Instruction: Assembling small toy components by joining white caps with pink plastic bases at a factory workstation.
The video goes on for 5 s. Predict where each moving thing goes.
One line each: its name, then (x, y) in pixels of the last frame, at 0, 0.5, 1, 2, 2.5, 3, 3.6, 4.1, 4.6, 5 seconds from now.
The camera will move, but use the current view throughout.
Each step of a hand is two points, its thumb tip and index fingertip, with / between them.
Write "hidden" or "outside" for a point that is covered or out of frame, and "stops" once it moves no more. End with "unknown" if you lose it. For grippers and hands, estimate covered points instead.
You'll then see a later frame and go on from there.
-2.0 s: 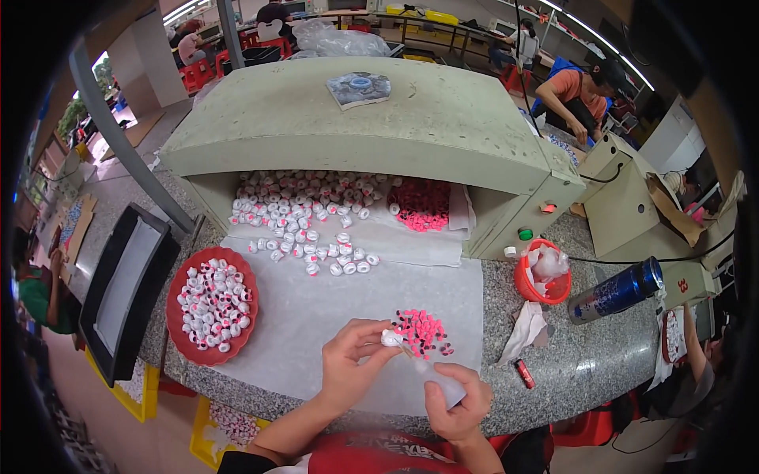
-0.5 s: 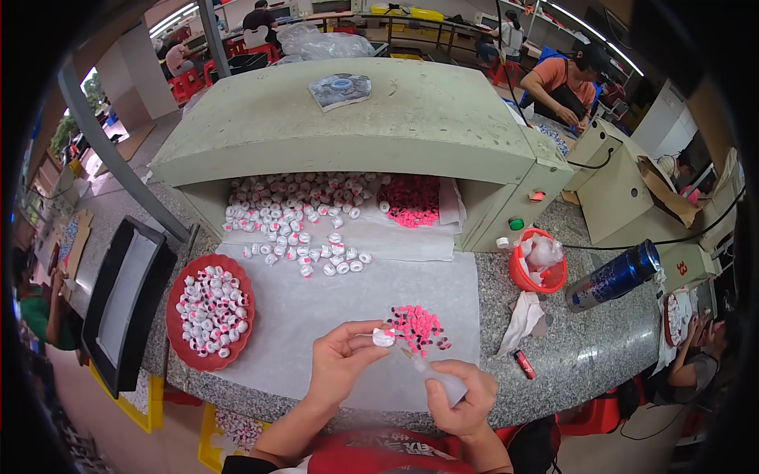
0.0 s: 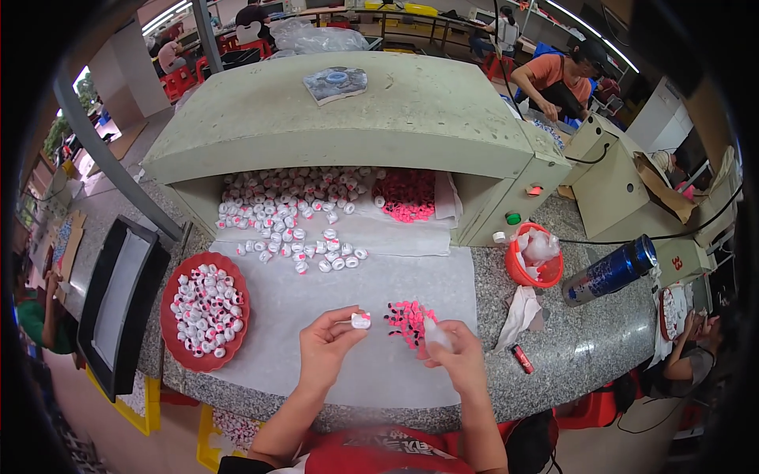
translucent glue bottle: (436, 338) (396, 349) (428, 343) (429, 349) (419, 348) (390, 350) (450, 352) (435, 375) (431, 378) (440, 376)
white toy cap: (361, 320) (332, 313) (382, 332) (388, 345) (376, 348) hidden hidden hidden hidden hidden
white toy cap: (301, 267) (301, 267) (301, 267) (301, 267) (301, 267) (330, 290) (372, 321) (377, 324) stops
left hand: (364, 333)/(358, 310) (335, 323)/(326, 301) (380, 341)/(379, 319) (383, 350)/(390, 337) (372, 354)/(378, 338) (300, 277)/(292, 263) (373, 334)/(375, 308) stops
right hand: (430, 343)/(430, 338) (398, 342)/(400, 338) (393, 345)/(398, 338) (394, 352)/(401, 341) (383, 355)/(387, 344) (364, 349)/(367, 338) (432, 359)/(449, 335) (418, 370)/(428, 354) (413, 372)/(423, 355) (420, 372)/(430, 358)

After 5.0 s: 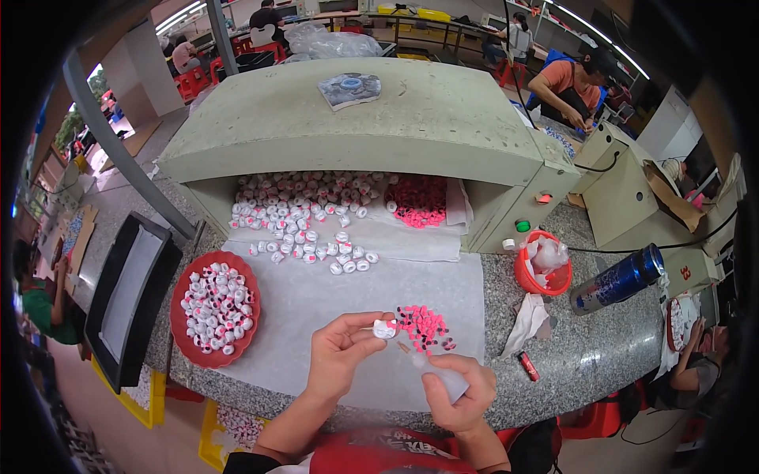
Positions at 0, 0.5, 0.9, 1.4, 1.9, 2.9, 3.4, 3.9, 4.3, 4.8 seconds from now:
translucent glue bottle: (445, 379) (450, 380) (444, 340) (409, 308) (440, 344) (432, 359) (436, 352) (429, 354) (521, 319) (461, 374)
white toy cap: (384, 328) (385, 330) (365, 318) (353, 320) (394, 336) (393, 343) (394, 346) (391, 349) (398, 340) (430, 358)
small pink plastic piece: hidden hidden hidden hidden (396, 342) (399, 345) (399, 350) (396, 351) (400, 345) (431, 355)
crumpled white tissue: (525, 324) (525, 324) (525, 324) (525, 324) (525, 324) (525, 324) (525, 324) (525, 324) (532, 305) (525, 328)
left hand: (380, 341)/(379, 314) (379, 342)/(380, 314) (363, 329)/(361, 303) (353, 331)/(349, 307) (388, 347)/(391, 323) (388, 352)/(391, 331) (389, 353)/(393, 337) (386, 356)/(390, 337) (392, 344)/(399, 328) (413, 351)/(421, 340)
right hand: (425, 375)/(436, 360) (432, 373)/(443, 359) (432, 340)/(438, 328) (410, 311)/(413, 304) (406, 345)/(412, 338) (400, 352)/(410, 343) (401, 354)/(412, 333) (395, 358)/(402, 327) (506, 317)/(519, 310) (437, 369)/(446, 346)

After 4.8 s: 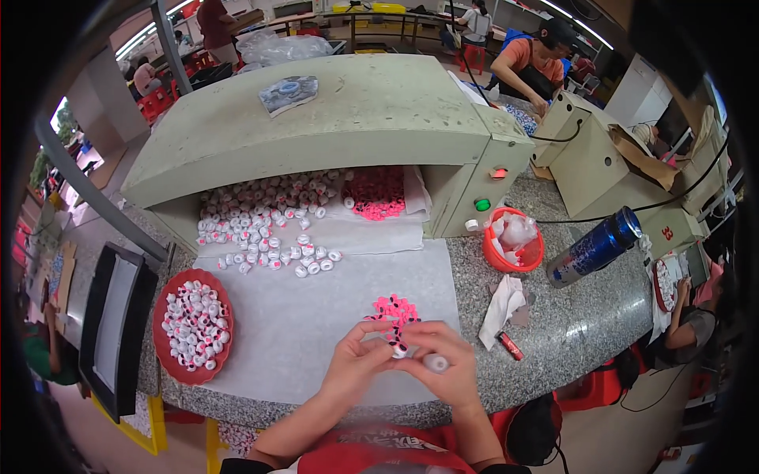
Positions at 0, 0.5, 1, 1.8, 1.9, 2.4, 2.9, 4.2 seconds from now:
translucent glue bottle: (435, 363) (396, 345) (394, 352) (413, 366) (416, 367) (458, 368) (421, 377) (421, 381)
white toy cap: (398, 350) (356, 342) hidden hidden hidden hidden hidden hidden
white toy cap: (301, 271) (301, 271) (317, 289) (350, 323) (349, 325) (356, 351) (352, 335) (355, 339)
small pink plastic piece: (402, 346) (360, 344) hidden hidden hidden hidden hidden hidden
left hand: (383, 345)/(390, 332) (342, 349)/(340, 332) (301, 274)/(294, 259) (352, 335)/(342, 308) (352, 336)/(341, 309) (362, 360)/(357, 333) (358, 349)/(350, 320) (356, 353)/(355, 324)
right hand: (410, 360)/(415, 336) (362, 350)/(362, 343) (374, 354)/(380, 333) (397, 361)/(409, 343) (399, 362)/(411, 344) (451, 370)/(458, 354) (402, 374)/(415, 355) (401, 375)/(408, 361)

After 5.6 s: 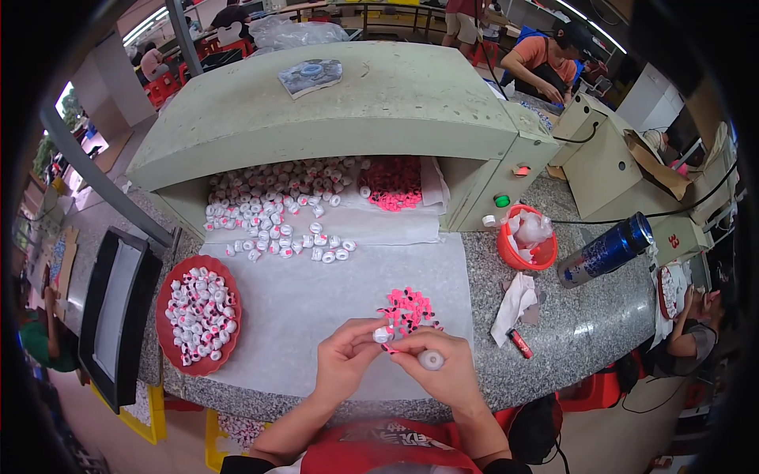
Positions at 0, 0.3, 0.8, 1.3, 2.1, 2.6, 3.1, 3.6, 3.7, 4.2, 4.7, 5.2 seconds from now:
translucent glue bottle: (431, 359) (434, 350) (430, 360) (429, 361) (398, 359) (427, 329) (440, 373) (432, 372) (429, 373) (436, 373) (441, 373) (453, 330)
white toy cap: (328, 257) (328, 257) (328, 257) (328, 257) (323, 255) (364, 320) (371, 328) (373, 328) (373, 329) (373, 329) (372, 331) (362, 325)
left hand: (380, 345)/(381, 320) (383, 355)/(389, 332) (384, 355)/(390, 335) (381, 355)/(388, 335) (323, 262)/(323, 246) (358, 322)/(363, 303) (376, 335)/(371, 311) (377, 337)/(373, 315) (376, 337)/(373, 315) (376, 338)/(372, 314) (376, 345)/(372, 317) (365, 340)/(362, 311)
right hand: (399, 354)/(402, 347) (400, 355)/(407, 346) (396, 354)/(402, 341) (394, 354)/(400, 344) (377, 351)/(380, 345) (414, 337)/(431, 311) (421, 368)/(436, 348) (411, 368)/(423, 351) (409, 368)/(420, 352) (416, 369)/(426, 354) (421, 367)/(431, 353) (438, 337)/(441, 329)

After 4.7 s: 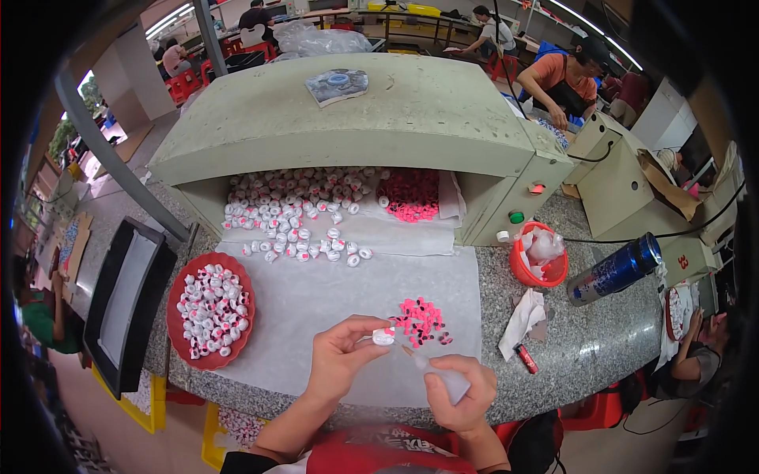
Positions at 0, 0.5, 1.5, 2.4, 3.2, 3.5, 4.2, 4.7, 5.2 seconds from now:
translucent glue bottle: (447, 380) (460, 341) (441, 359) (443, 352) (431, 369) (426, 374) (456, 357) (533, 338) (541, 334)
white toy cap: (383, 337) (373, 331) (391, 341) (396, 345) (402, 346) (402, 353) (403, 350) (396, 346) (400, 341)
left hand: (385, 351)/(383, 323) (374, 346)/(373, 318) (387, 356)/(390, 333) (392, 355)/(397, 335) (399, 354)/(403, 328) (399, 358)/(407, 337) (401, 356)/(407, 334) (387, 353)/(391, 332) (388, 349)/(392, 328)
right hand: (428, 374)/(439, 361) (445, 347)/(449, 339) (405, 354)/(411, 345) (406, 355)/(408, 343) (415, 352)/(418, 345) (418, 359)/(419, 351) (431, 344)/(435, 340) (518, 329)/(515, 329) (530, 326)/(526, 326)

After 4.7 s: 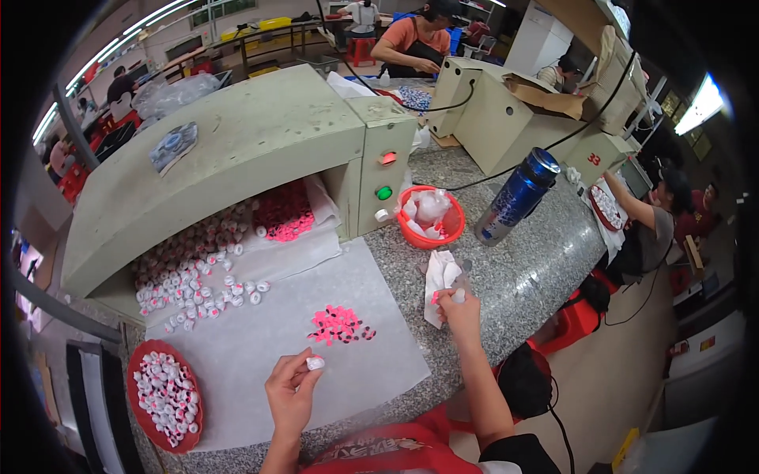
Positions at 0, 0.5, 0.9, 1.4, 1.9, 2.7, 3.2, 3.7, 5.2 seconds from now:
translucent glue bottle: (458, 295) (464, 288) (478, 223) (487, 244) (362, 380) (358, 395) (364, 390) (365, 388) (358, 360)
left hand: (316, 371)/(310, 351) (316, 367)/(310, 346) (306, 367)/(300, 349) (307, 368)/(300, 349) (305, 374)/(290, 351) (303, 375)/(289, 354) (303, 373)/(291, 349) (301, 375)/(291, 351) (316, 378)/(308, 358)
right hand: (438, 293)/(435, 295) (449, 285)/(446, 286) (464, 222)/(463, 225) (468, 241)/(466, 243) (353, 389)/(353, 364) (343, 397)/(340, 380) (348, 390)/(347, 373) (351, 389)/(349, 373) (328, 370)/(329, 362)

